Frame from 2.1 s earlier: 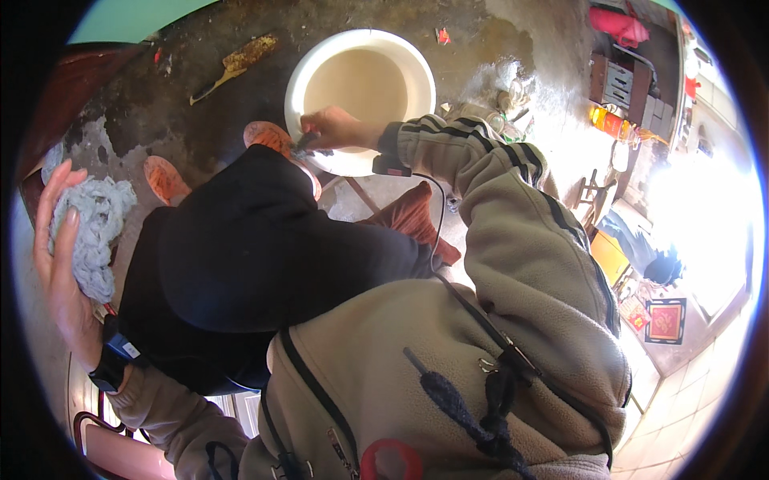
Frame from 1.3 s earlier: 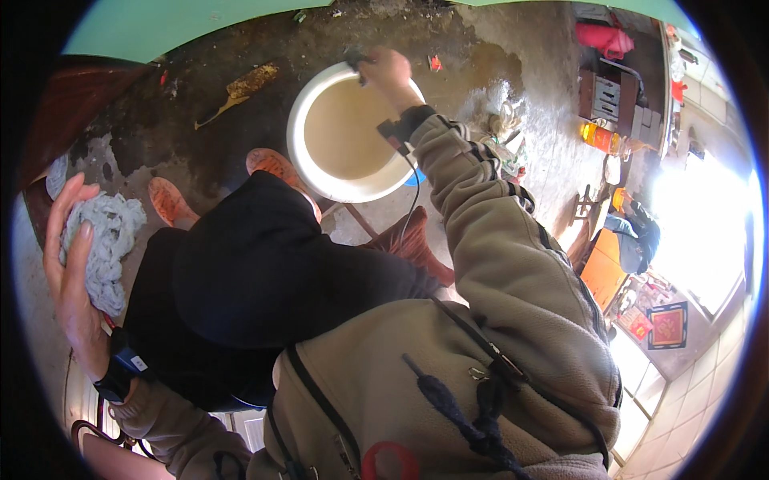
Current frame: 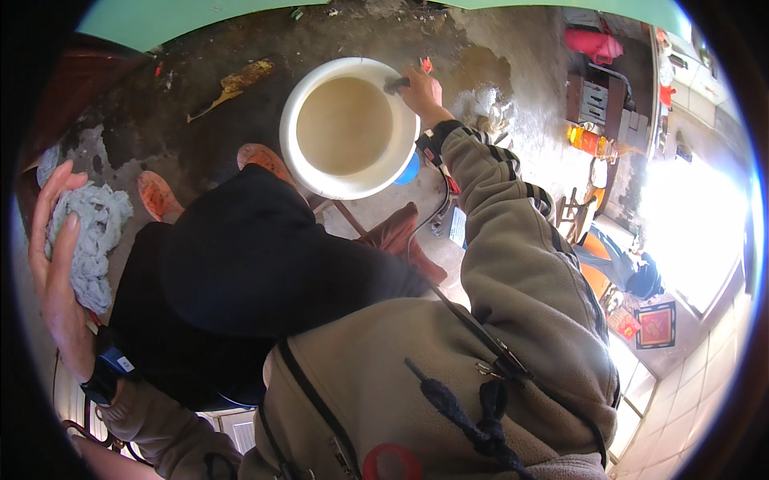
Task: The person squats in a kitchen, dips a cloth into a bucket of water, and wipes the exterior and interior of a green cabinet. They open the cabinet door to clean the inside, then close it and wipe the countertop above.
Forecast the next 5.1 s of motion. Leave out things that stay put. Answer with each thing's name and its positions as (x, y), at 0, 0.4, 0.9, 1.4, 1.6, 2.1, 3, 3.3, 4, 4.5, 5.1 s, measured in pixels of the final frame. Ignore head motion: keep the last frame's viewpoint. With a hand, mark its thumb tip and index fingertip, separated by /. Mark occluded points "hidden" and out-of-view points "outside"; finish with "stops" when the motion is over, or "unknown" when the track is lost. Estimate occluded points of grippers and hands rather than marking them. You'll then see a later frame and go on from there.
small dark gray scrubber: (394, 85) (360, 66) (361, 68) (341, 70) (332, 72) (319, 107) (335, 167) (305, 144) (335, 147) (332, 103) (332, 153)
right hand: (400, 87)/(403, 78) (365, 68)/(361, 57) (364, 67)/(361, 57) (351, 69)/(349, 59) (336, 73)/(331, 64) (328, 110)/(321, 103) (346, 167)/(342, 165) (316, 142)/(310, 140) (342, 146)/(340, 145) (342, 104)/(341, 104) (343, 159)/(335, 147)

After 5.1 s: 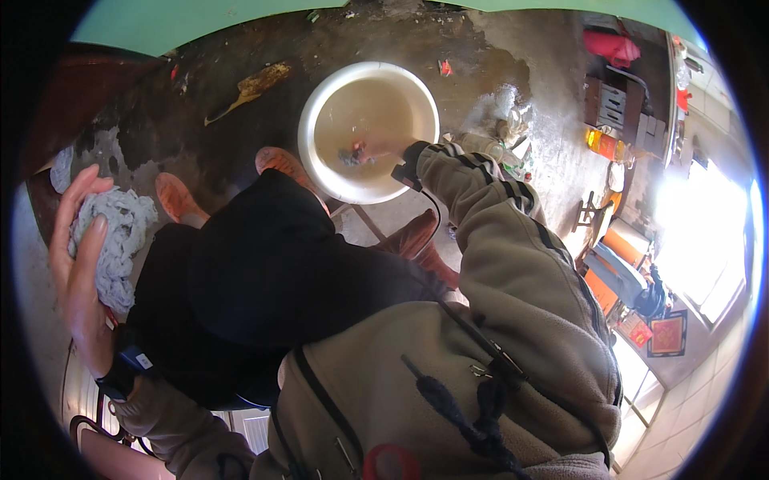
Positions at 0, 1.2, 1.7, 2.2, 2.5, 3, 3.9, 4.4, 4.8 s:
light gray cloth: (115, 242) (110, 232) (110, 224) (118, 219) (123, 216) (122, 186) (535, 105) (515, 185) (102, 366)
small dark gray scrubber: (351, 156) (430, 148) (443, 152) (444, 152) (446, 152) (451, 157) stops
left hand: (94, 221)/(95, 170) (98, 187)/(100, 128) (101, 185)/(101, 130) (108, 180)/(107, 128) (111, 178)/(110, 126) (82, 142)/(97, 103) (629, 187)/outside (556, 195)/(528, 124) (113, 450)/(41, 291)
right hand: (361, 162)/(354, 150) (421, 146)/(414, 140) (433, 144)/(432, 143) (439, 143)/(434, 138) (440, 145)/(434, 143) (462, 145)/(460, 138) (503, 119)/(510, 77) (561, 192)/(563, 149) (418, 180)/(416, 176)

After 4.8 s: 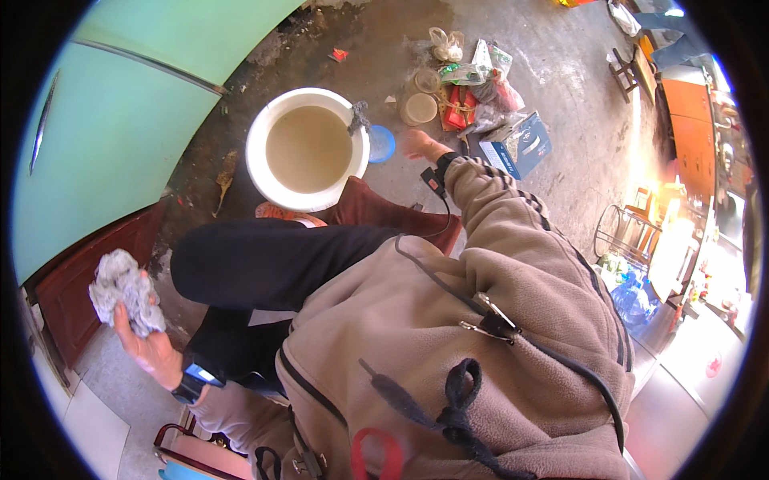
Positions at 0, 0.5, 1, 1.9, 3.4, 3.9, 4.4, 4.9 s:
light gray cloth: (125, 292) (145, 246) (166, 241) (171, 234) (169, 235) (171, 240) (169, 251) (169, 249)
small blue plastic bowl: (381, 144) (385, 146) (452, 167) (422, 145) (439, 154) stops
left hand: (114, 304)/(111, 276) (135, 256)/(131, 233) (156, 247)/(155, 226) (166, 242)/(158, 224) (161, 243)/(156, 221) (163, 249)/(158, 227) (158, 263)/(158, 238) (159, 261)/(158, 236)
right hand: (393, 149)/(392, 147) (398, 154)/(400, 153) (466, 169)/(472, 171) (360, 145)/(365, 149) (455, 162)/(456, 154) (400, 160)/(402, 145) (397, 155)/(406, 143) (397, 154)/(401, 150)

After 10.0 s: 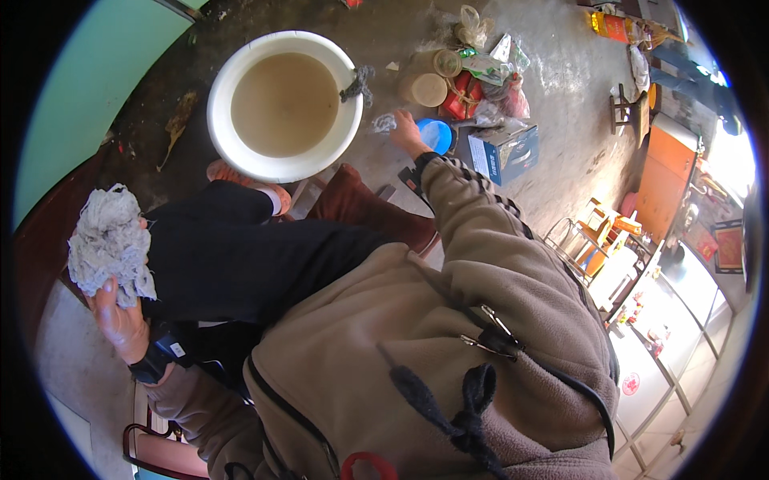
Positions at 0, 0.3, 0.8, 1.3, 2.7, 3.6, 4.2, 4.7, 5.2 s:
small dark gray scrubber: (358, 84) (358, 84) (358, 84) (358, 84) (358, 84) (327, 85) (316, 133) (318, 116) (326, 134)
left hand: (103, 278)/(92, 238) (104, 279)/(93, 231) (103, 283)/(93, 238) (101, 284)/(93, 246) (108, 281)/(95, 246) (113, 272)/(91, 236) (127, 271)/(91, 230) (126, 270)/(89, 229) (117, 259)/(85, 223)
right hand: (390, 130)/(391, 110) (378, 148)/(377, 123) (381, 145)/(386, 123) (376, 130)/(385, 122) (370, 132)/(382, 119) (346, 102)/(336, 84) (323, 133)/(313, 129) (329, 121)/(318, 119) (333, 136)/(325, 129)

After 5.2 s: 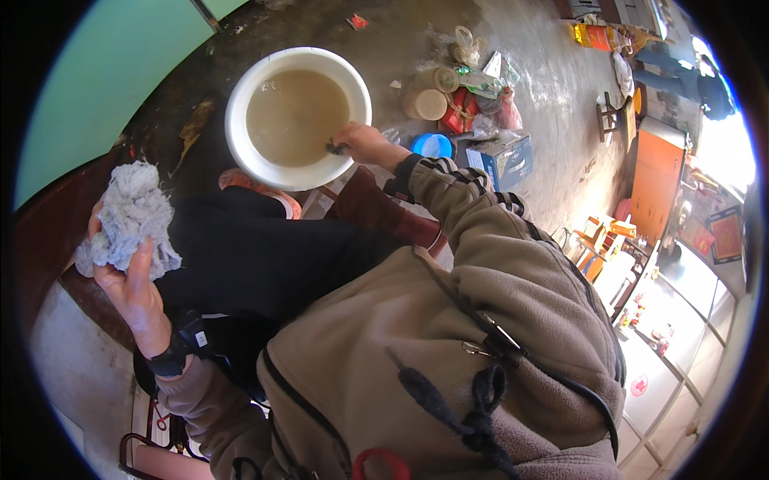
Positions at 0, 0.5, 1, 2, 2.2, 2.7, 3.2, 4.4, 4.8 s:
small dark gray scrubber: (335, 148) (400, 139) hidden hidden hidden (378, 117) (319, 126) (284, 62) (322, 81)
left hand: (138, 243)/(106, 204) (129, 241)/(101, 207) (126, 255)/(97, 231) (126, 253)/(101, 225) (128, 250)/(100, 217) (135, 246)/(105, 205) (147, 257)/(110, 217) (155, 255)/(123, 211) (154, 253)/(121, 209)
right hand: (343, 149)/(335, 142) (396, 141)/(403, 133) (374, 154)/(372, 145) (365, 149)/(369, 147) (364, 142)/(368, 137) (387, 116)/(381, 110) (324, 122)/(320, 119) (285, 69)/(284, 58) (323, 85)/(317, 79)

